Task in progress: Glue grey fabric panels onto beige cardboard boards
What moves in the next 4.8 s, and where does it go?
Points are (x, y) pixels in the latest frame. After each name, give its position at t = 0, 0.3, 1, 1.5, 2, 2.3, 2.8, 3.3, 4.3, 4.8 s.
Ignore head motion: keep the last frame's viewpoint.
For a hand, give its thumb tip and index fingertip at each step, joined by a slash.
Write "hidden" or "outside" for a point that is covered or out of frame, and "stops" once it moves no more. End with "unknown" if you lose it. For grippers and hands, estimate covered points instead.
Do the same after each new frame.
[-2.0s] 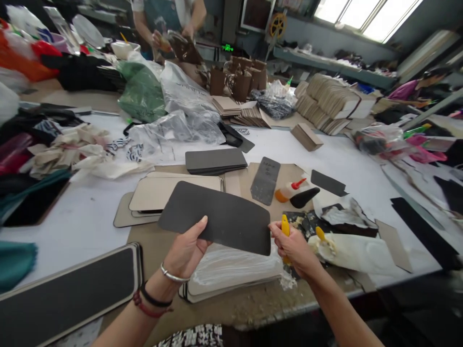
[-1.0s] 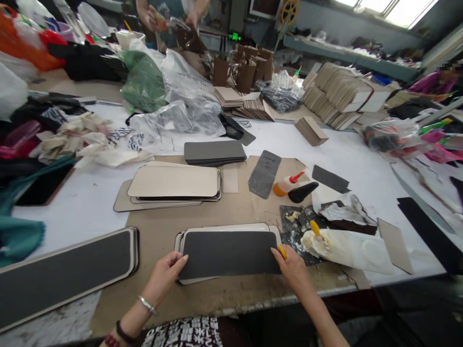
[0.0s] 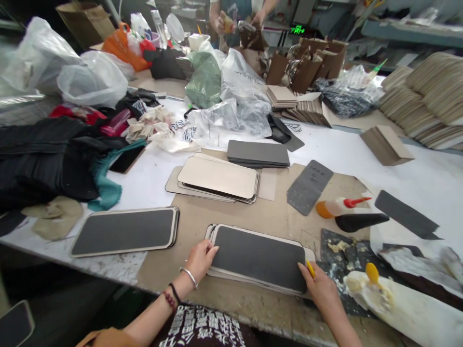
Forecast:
grey fabric panel: (258, 258) (256, 256) (256, 256) (259, 258) (256, 254) (256, 255) (245, 254) (211, 233) (234, 253) (238, 253)
beige cardboard board: (258, 258) (258, 257) (262, 259) (258, 259) (258, 257) (262, 262) (251, 264) (211, 240) (237, 253) (234, 251)
yellow-handled glue brush: (311, 270) (309, 270) (314, 278) (315, 275) (315, 292) (266, 318) (275, 316) (276, 312) (295, 267) (294, 271)
left hand: (217, 247)/(212, 255) (217, 248)/(210, 257) (217, 252)/(213, 250) (218, 245)/(211, 250) (226, 246)/(217, 250) (223, 249)/(220, 250) (210, 252)/(205, 251) (179, 232)/(172, 225) (207, 246)/(200, 246) (201, 235)/(198, 243)
right hand: (301, 265)/(303, 270) (301, 265)/(304, 272) (309, 272)/(307, 274) (308, 270)/(305, 273) (310, 286)/(304, 283) (265, 310)/(258, 286) (280, 310)/(270, 285) (278, 306)/(272, 277) (281, 265)/(287, 269) (285, 266)/(287, 270)

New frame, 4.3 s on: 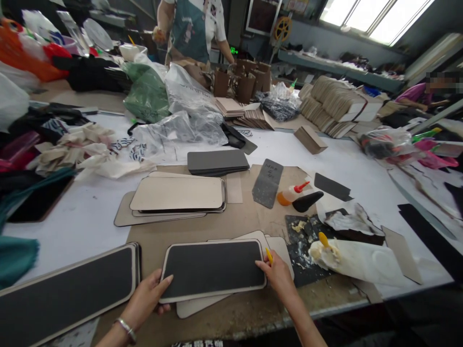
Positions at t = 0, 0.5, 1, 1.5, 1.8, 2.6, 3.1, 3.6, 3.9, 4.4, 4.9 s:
grey fabric panel: (213, 269) (221, 267) (219, 264) (227, 261) (222, 262) (221, 264) (163, 266) (115, 284) (107, 286) (94, 293) (95, 274)
beige cardboard board: (213, 270) (221, 268) (219, 265) (226, 262) (222, 263) (221, 266) (162, 268) (114, 286) (106, 288) (93, 295) (95, 275)
yellow-handled glue brush: (271, 258) (271, 262) (274, 266) (275, 264) (275, 264) (275, 266) (210, 264) (147, 263) (139, 258) (135, 260) (220, 262)
left hand: (180, 275)/(172, 278) (171, 266)/(169, 277) (174, 268)/(168, 276) (173, 263)/(167, 274) (174, 268)/(169, 278) (172, 265)/(170, 270) (37, 303)/(53, 298) outside outside outside (24, 334)/(41, 334)
right hand: (259, 261)/(265, 263) (263, 261)/(265, 264) (260, 264)/(267, 266) (261, 265)/(268, 273) (261, 265)/(268, 272) (262, 265)/(269, 271) (192, 265)/(203, 269) (132, 269)/(143, 271) (122, 266)/(134, 268) (125, 267)/(130, 267) (210, 254)/(213, 263)

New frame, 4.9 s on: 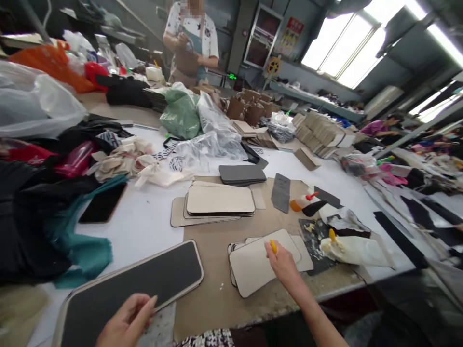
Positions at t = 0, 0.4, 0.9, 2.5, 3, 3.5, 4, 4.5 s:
yellow-handled glue brush: (274, 249) (304, 253) (329, 266) hidden (282, 256) (308, 254) (280, 256) (313, 249)
beige cardboard board: (262, 262) (258, 264) (273, 266) (290, 260) (287, 257) stops
left hand: (155, 301)/(151, 308) (240, 282)/(230, 287) (256, 266)/(243, 270) (259, 265)/(252, 270) (252, 268)/(249, 274) unknown
right hand: (267, 243)/(267, 251) (302, 252)/(300, 255) (326, 258)/(321, 265) unknown

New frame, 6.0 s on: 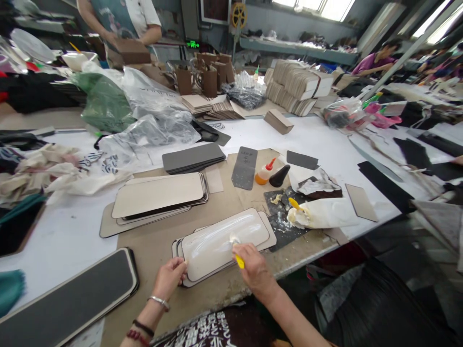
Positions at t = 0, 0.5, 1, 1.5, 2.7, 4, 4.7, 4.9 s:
yellow-handled glue brush: (237, 254) (238, 247) (204, 255) (225, 259) (207, 270) (278, 223) (256, 259) (232, 272)
right hand: (243, 252)/(235, 247) (242, 245)/(235, 240) (204, 257)/(196, 256) (223, 262)/(218, 259) (208, 272)/(201, 271) (278, 223)/(276, 222) (255, 261)/(250, 258) (230, 274)/(224, 274)

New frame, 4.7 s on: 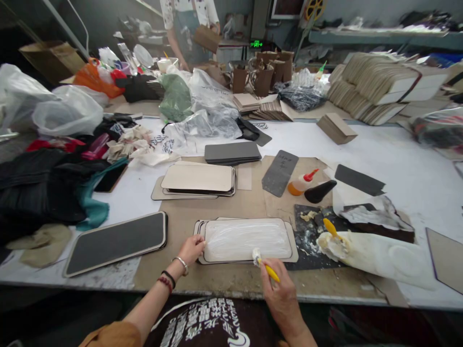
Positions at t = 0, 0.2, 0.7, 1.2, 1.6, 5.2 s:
yellow-handled glue brush: (266, 267) (239, 268) (218, 237) (258, 236) (296, 239) (278, 277)
left hand: (207, 244)/(203, 246) (206, 244)/(204, 246) (205, 245)/(201, 245) (204, 244)/(201, 247) (205, 245)/(202, 246) (213, 247)/(213, 239)
right hand: (264, 269)/(260, 264) (237, 268)/(231, 266) (220, 236)/(220, 235) (256, 233)/(260, 233) (292, 236)/(294, 237) (266, 270)/(266, 275)

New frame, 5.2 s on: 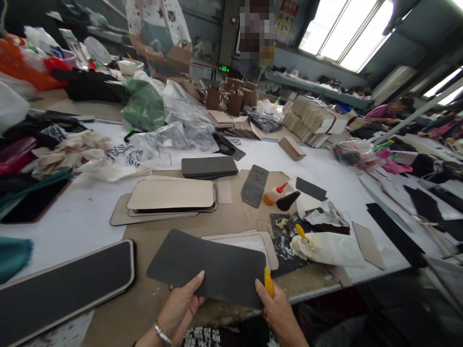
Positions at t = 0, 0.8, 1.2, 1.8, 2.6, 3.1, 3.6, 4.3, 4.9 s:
yellow-handled glue brush: (269, 287) (268, 259) (267, 257) (268, 255) (273, 256) (267, 254) stops
beige cardboard board: (239, 246) (239, 246) (223, 237) (239, 224) (218, 233) (208, 237) (212, 246) (194, 258) (187, 263)
grey fabric panel: (208, 269) (226, 262) (225, 259) (224, 260) (226, 259) (216, 258) (215, 259) stops
left hand: (203, 272)/(201, 262) (186, 268)/(179, 278) (187, 265)/(180, 278) (194, 262)/(181, 281) (181, 268)/(182, 268) (176, 264)/(175, 270) (176, 264)/(176, 266) (174, 263)/(171, 273) (174, 266)/(168, 276)
right hand: (259, 283)/(257, 289) (262, 259)/(265, 263) (263, 257)/(265, 264) (265, 255)/(265, 262) (267, 257)/(268, 259) (256, 251)/(261, 255) (255, 254)/(261, 255) stops

